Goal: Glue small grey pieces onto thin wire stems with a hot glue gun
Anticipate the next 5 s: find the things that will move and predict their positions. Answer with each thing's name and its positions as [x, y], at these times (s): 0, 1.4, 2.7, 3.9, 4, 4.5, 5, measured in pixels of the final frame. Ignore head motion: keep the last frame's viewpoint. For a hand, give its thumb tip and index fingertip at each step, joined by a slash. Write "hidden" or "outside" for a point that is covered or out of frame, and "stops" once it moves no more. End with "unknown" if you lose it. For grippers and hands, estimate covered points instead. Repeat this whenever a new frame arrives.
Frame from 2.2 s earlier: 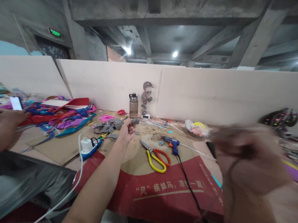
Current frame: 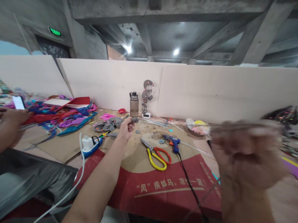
bundle of grey cord: [135, 120] [146, 125] [150, 131] [142, 123] [137, 121] [134, 119] [140, 121]
left hand: [133, 120]/[130, 120] [143, 125]/[141, 123] [148, 129]/[146, 127] [141, 123]/[139, 121] [136, 120]/[134, 119] [132, 118]/[129, 118] [138, 121]/[135, 120]
right hand: [255, 130]/[241, 138] [155, 138]/[156, 138] [147, 137]/[147, 137] [152, 129]/[151, 133] [164, 123]/[162, 125] [157, 132]/[158, 130] [168, 123]/[165, 128]

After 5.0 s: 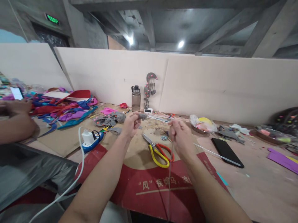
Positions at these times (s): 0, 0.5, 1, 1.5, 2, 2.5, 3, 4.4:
bundle of grey cord: [142, 116] [142, 115] [145, 117] [122, 114] [156, 126] [121, 112] [158, 127] [149, 119]
left hand: [140, 116]/[138, 115] [139, 115]/[136, 113] [142, 117]/[140, 115] [123, 110]/[119, 114] [153, 125]/[151, 122] [120, 110]/[118, 114] [155, 126]/[152, 123] [146, 118]/[143, 117]
right hand: [174, 120]/[170, 124] [163, 128]/[163, 126] [160, 129]/[158, 133] [207, 115]/[205, 119] [156, 132]/[158, 129] [196, 121]/[191, 125] [154, 136]/[156, 128] [159, 133]/[157, 140]

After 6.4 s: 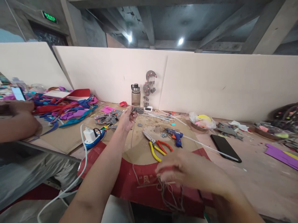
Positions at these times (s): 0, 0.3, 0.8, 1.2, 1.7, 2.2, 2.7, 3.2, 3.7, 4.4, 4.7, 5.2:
bundle of grey cord: [139, 111] [139, 111] [143, 112] [154, 119] [142, 112] [129, 112] [136, 115] [155, 122] [159, 124] [143, 117] [146, 116] [134, 115]
left hand: [133, 105]/[132, 107] [137, 109]/[133, 110] [140, 110]/[138, 108] [150, 119]/[150, 114] [141, 112]/[140, 112] [129, 109]/[128, 111] [137, 109]/[140, 110] [151, 118]/[153, 115] [156, 119]/[162, 126] [148, 118]/[148, 116] [149, 121]/[150, 113] [136, 113]/[134, 112]
right hand: [165, 179]/[166, 184] [153, 166]/[151, 158] [164, 208]/[161, 206] [148, 124]/[152, 118] [167, 117]/[166, 121] [198, 121]/[194, 127] [152, 127]/[153, 124] [156, 126]/[155, 127] [160, 128]/[158, 120] unknown

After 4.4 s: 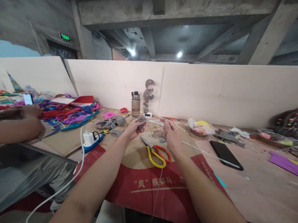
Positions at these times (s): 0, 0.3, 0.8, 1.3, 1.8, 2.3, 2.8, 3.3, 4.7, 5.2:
bundle of grey cord: [141, 121] [143, 120] [131, 119] [137, 120] [144, 120] [128, 121] [134, 117] [155, 125] [129, 121] [128, 121]
left hand: [146, 122]/[146, 120] [146, 125]/[148, 117] [134, 118]/[132, 116] [137, 115]/[141, 113] [148, 121]/[148, 116] [126, 117]/[126, 118] [132, 113]/[130, 112] [150, 121]/[151, 119] [126, 117]/[130, 115] [126, 118]/[129, 116]

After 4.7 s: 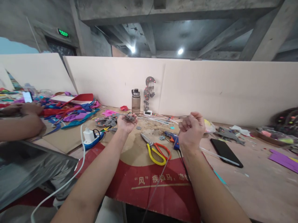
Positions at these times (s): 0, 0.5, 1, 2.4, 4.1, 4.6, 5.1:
bundle of grey cord: [129, 118] [129, 119] [148, 121] [133, 117] [128, 110] [133, 113] [135, 114]
left hand: [126, 114]/[130, 113] [126, 115]/[129, 114] [148, 116]/[150, 114] [130, 114]/[129, 112] [131, 109]/[133, 107] [135, 110]/[136, 109] [139, 113]/[137, 113]
right hand: [189, 116]/[193, 116] [207, 114]/[214, 114] [143, 134]/[146, 126] [166, 139]/[163, 143] [232, 164]/[218, 161] [170, 158]/[158, 150] [168, 202]/[159, 191]

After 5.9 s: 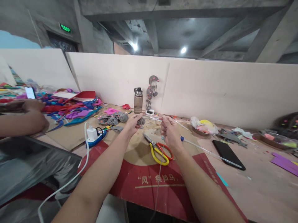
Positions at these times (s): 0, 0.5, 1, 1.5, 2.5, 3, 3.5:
bundle of grey cord: [141, 121] [133, 118] [139, 120] [138, 124] [135, 131] [140, 134] [138, 138]
left hand: [144, 114]/[141, 116] [128, 111]/[129, 113] [134, 107]/[136, 111] unknown
right hand: [163, 116]/[161, 120] [207, 114]/[201, 119] [149, 130]/[151, 129] [153, 126]/[154, 129] [187, 111]/[181, 113] [198, 109]/[191, 117] [156, 142]/[161, 147]

